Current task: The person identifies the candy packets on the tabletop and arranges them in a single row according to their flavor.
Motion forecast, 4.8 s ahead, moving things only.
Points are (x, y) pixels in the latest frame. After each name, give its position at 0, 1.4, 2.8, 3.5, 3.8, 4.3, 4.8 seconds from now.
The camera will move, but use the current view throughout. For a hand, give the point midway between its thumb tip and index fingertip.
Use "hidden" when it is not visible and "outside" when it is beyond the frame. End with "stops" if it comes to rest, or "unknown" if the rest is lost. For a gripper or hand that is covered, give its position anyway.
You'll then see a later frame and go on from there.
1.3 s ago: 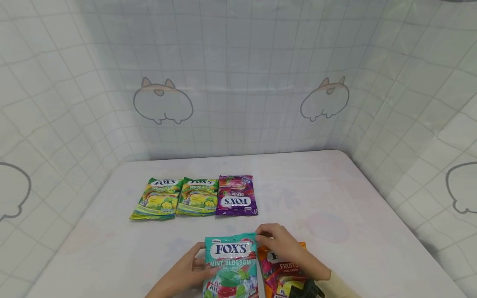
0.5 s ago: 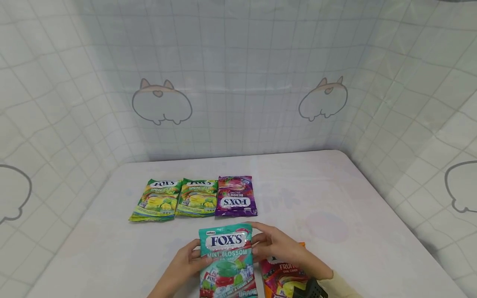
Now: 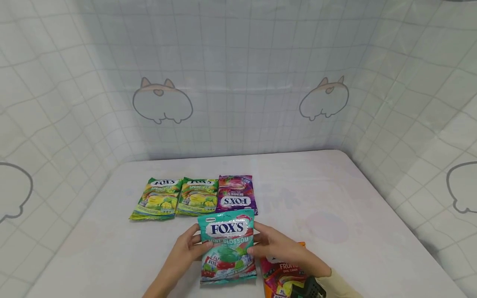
teal Fox's Mint Blossom candy packet: (227, 248) (237, 231) (258, 216) (269, 202) (270, 197) stops
left hand: (205, 233) (212, 218) (236, 206) (246, 193) (247, 188) (248, 188) (250, 194)
right hand: (236, 235) (248, 224) (268, 211) (280, 197) (281, 193) stops

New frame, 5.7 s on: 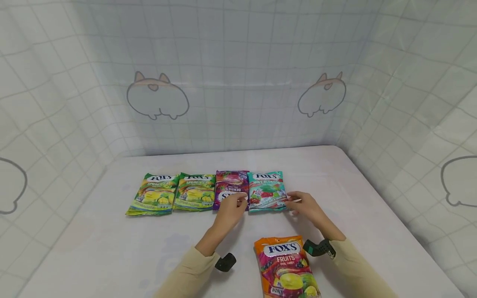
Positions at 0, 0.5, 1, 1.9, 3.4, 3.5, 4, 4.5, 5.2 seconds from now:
orange Fox's Fruits candy packet: (285, 268) (285, 268) (285, 268) (285, 270) (270, 242) (269, 240) (259, 228) (254, 226) (255, 227)
left hand: (240, 200) (244, 228) (249, 249) (258, 273) (249, 242) (246, 239) (234, 226) stops
right hand: (281, 201) (285, 215) (289, 234) (296, 264) (282, 234) (279, 232) (268, 227) (262, 225) (264, 226)

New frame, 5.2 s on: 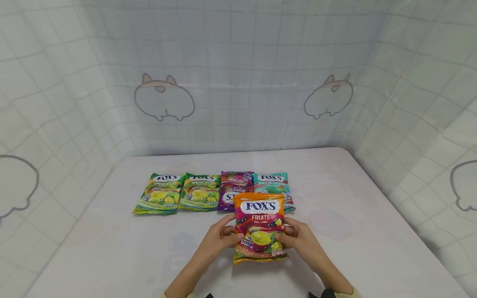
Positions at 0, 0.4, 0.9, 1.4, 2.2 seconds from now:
orange Fox's Fruits candy packet: (259, 228) (267, 229) (286, 227) (304, 217) (313, 198)
left hand: (236, 225) (244, 227) (262, 225) (279, 216) (290, 197)
right hand: (268, 227) (276, 229) (296, 228) (315, 219) (325, 200)

